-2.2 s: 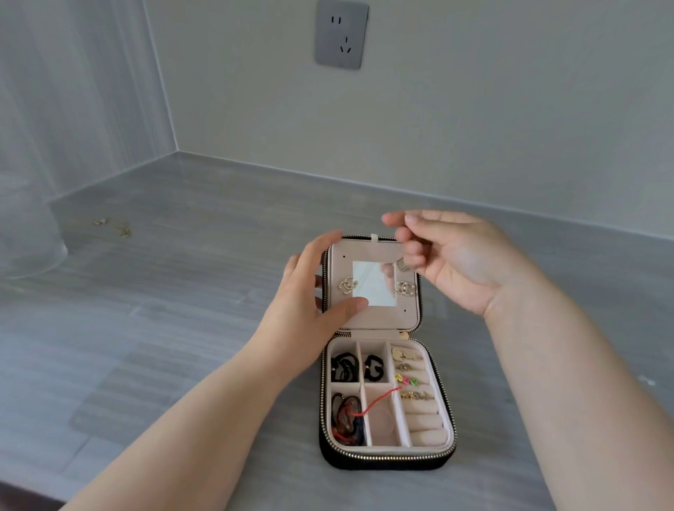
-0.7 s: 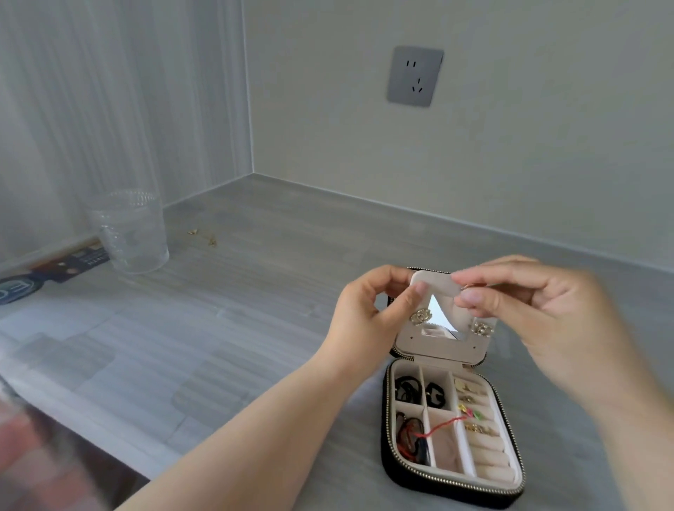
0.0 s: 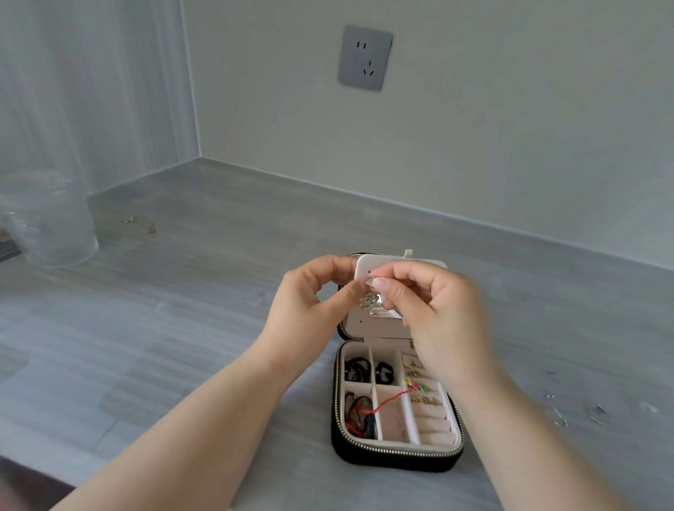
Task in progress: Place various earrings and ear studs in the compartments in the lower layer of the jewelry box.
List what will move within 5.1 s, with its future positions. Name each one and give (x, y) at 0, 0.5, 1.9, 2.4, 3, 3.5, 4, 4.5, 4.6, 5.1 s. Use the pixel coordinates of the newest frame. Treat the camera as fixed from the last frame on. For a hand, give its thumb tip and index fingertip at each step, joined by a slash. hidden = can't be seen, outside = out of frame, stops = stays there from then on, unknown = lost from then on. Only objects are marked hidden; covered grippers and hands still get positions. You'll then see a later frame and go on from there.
square pearl earring with gold rim: (372, 281) (383, 278) (394, 284) (397, 303) hidden hidden hidden hidden hidden hidden
tiny earring back: (645, 406) (645, 406) outside hidden hidden hidden hidden (409, 282) hidden hidden
left hand: (370, 280)/(376, 277) (393, 285)/(390, 273) (391, 290)/(390, 280) (397, 308)/(395, 295) (406, 314)/(399, 306) stops
right hand: (372, 278)/(367, 280) (381, 274)/(407, 277) (661, 381)/(668, 389) (386, 278)/(381, 269) (401, 299)/(396, 290) (409, 306)/(391, 288) (409, 309)/(394, 300) (405, 289)/(395, 286) (406, 294)/(396, 284) (413, 305)/(398, 297)

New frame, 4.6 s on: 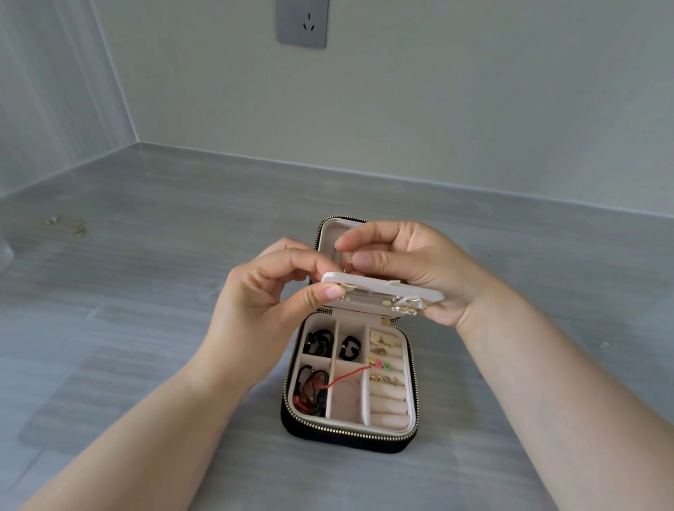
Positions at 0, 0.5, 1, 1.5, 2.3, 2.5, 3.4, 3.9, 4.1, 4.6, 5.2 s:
black zippered jewelry box with mirror: (353, 339) (352, 339) (353, 340) (352, 347) (359, 352) (358, 352) (359, 349) (357, 351) stops
left hand: (351, 287)/(346, 279) (353, 288)/(344, 280) (350, 283)/(342, 280) (349, 285)/(341, 282) (351, 296)/(336, 287) stops
right hand: (355, 267)/(342, 257) (360, 278)/(345, 271) (356, 280)/(341, 275) (352, 275)/(337, 276) (349, 269)/(342, 269) (351, 279)/(341, 270) (359, 286)/(342, 283) (356, 284)/(339, 281) (354, 284)/(336, 281) (359, 282)/(342, 278) (356, 286)/(342, 280)

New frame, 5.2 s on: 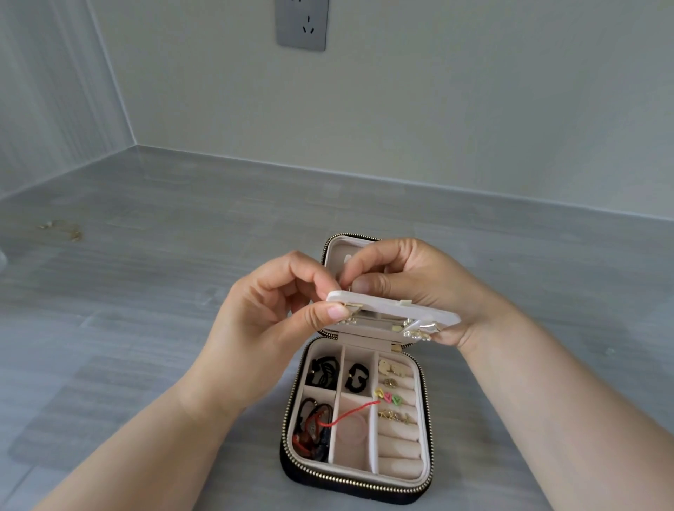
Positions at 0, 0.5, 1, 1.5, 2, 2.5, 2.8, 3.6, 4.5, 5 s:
black zippered jewelry box with mirror: (359, 368) (360, 376) (365, 380) (365, 386) (365, 373) (361, 368) (365, 371) (380, 382) (379, 385) (376, 392)
square pearl earring with gold rim: hidden hidden hidden (359, 329) (360, 332) (357, 329) (356, 328) (358, 325) (355, 319) (355, 316)
left hand: (356, 311)/(341, 301) (351, 306)/(333, 297) (359, 319)/(340, 306) (362, 327)/(343, 318) (361, 320)/(353, 319) (360, 314)/(353, 313) (360, 315)/(352, 314) (367, 322)/(346, 311) (363, 313)/(341, 303) (361, 311)/(343, 300)
right hand: (359, 295)/(345, 289) (353, 289)/(339, 287) (362, 298)/(349, 296) (376, 322)/(352, 303) (370, 324)/(362, 309) (369, 324)/(358, 311) (369, 325)/(358, 315) (366, 310)/(359, 308) (342, 306)/(340, 306) (349, 300)/(348, 302)

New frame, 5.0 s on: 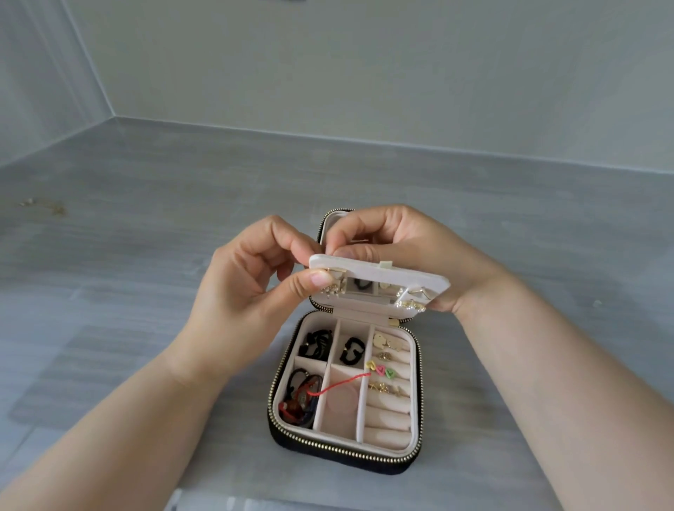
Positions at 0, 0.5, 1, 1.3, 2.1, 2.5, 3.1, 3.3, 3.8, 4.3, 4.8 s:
black zippered jewelry box with mirror: (352, 342) (353, 344) (357, 342) (381, 327) stops
square pearl earring with gold rim: (336, 274) (337, 274) (336, 230) (330, 226) stops
thin silver hoop earring: hidden hidden (519, 334) (519, 334) (519, 334) (517, 335) (459, 331) (436, 330) (412, 342) stops
silver hoop earring: hidden hidden hidden (568, 328) (568, 328) (568, 328) (568, 328) (568, 328) (568, 328) (568, 328) (547, 325)
left hand: (339, 266)/(323, 258) (343, 273)/(319, 247) (333, 245)/(300, 212) (352, 278)/(333, 242) (424, 469)/(410, 296) (434, 433)/(434, 300) (424, 415)/(399, 340) (425, 407)/(415, 330) (422, 407)/(422, 343) (431, 403)/(425, 338) (417, 402)/(415, 341)
right hand: (330, 258)/(328, 260) (337, 259)/(325, 262) (421, 131)/(383, 162) (528, 221)/(508, 235) (528, 319)/(534, 327) (509, 331)/(519, 341) (429, 336)/(430, 350) (433, 315)/(429, 321) (422, 332)/(412, 337) (567, 315)/(563, 307) (534, 319)/(542, 312)

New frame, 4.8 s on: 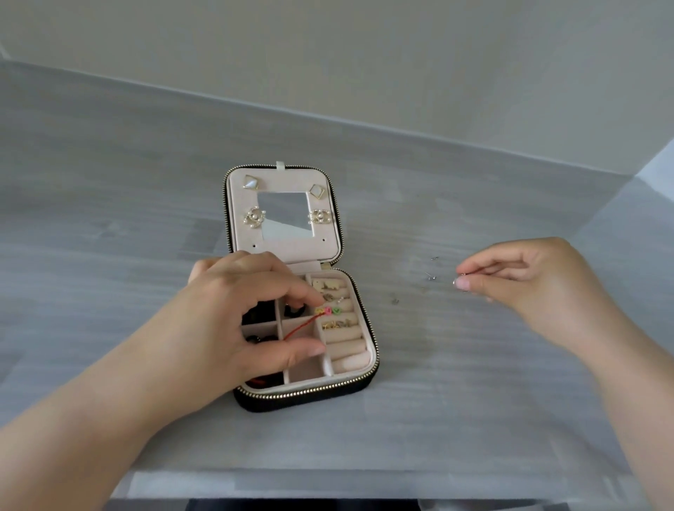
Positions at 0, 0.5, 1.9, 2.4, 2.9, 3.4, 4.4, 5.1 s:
silver hoop earring: (456, 282) (327, 327) (335, 340) stops
small gold ear stud: (394, 301) hidden (391, 298) (337, 353) hidden hidden (339, 358) (339, 358)
left hand: (326, 355)/(332, 299) (328, 372)/(329, 307) (326, 398)/(317, 382) (336, 405)/(307, 374) (337, 401)/(293, 385) (336, 403)/(353, 350) (335, 405)/(325, 357) (337, 407)/(339, 354)
right hand: (450, 281)/(455, 273) (327, 334)/(324, 313) (385, 295)/(387, 302) (341, 350)/(325, 351) (323, 348)/(316, 339) (428, 267)/(431, 285) (344, 357)/(331, 351) (470, 228)/(453, 245)

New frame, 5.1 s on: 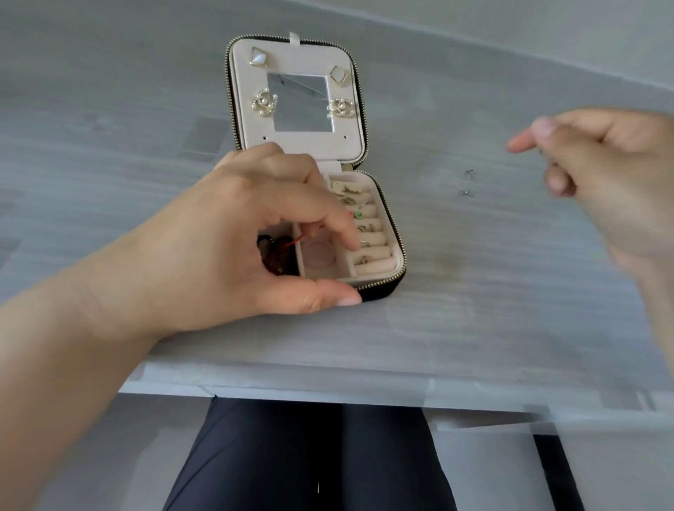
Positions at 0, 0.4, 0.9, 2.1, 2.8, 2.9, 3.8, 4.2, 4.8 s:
small silver ear stud: (464, 192) (464, 192) (460, 191) (405, 227) (381, 249) (376, 253) hidden hidden hidden
tiny silver ear stud: (470, 172) (470, 172) (470, 172) (470, 172) (470, 172) (470, 172) (470, 172) (469, 165) (383, 244)
left hand: (362, 304)/(363, 255) (358, 304)/(376, 259) (359, 307)/(368, 234) (362, 304)/(372, 234) (363, 302)/(374, 255) (367, 304)/(370, 245) (358, 295)/(385, 238) (357, 304)/(371, 235) (365, 302)/(377, 246)
right hand: (530, 113)/(504, 139) (461, 195)/(459, 175) (457, 188)/(454, 184) (419, 230)/(410, 244) (370, 238)/(378, 258) (364, 243)/(372, 260) (467, 172)/(468, 155) (464, 161)/(465, 163) (374, 250)/(373, 247)

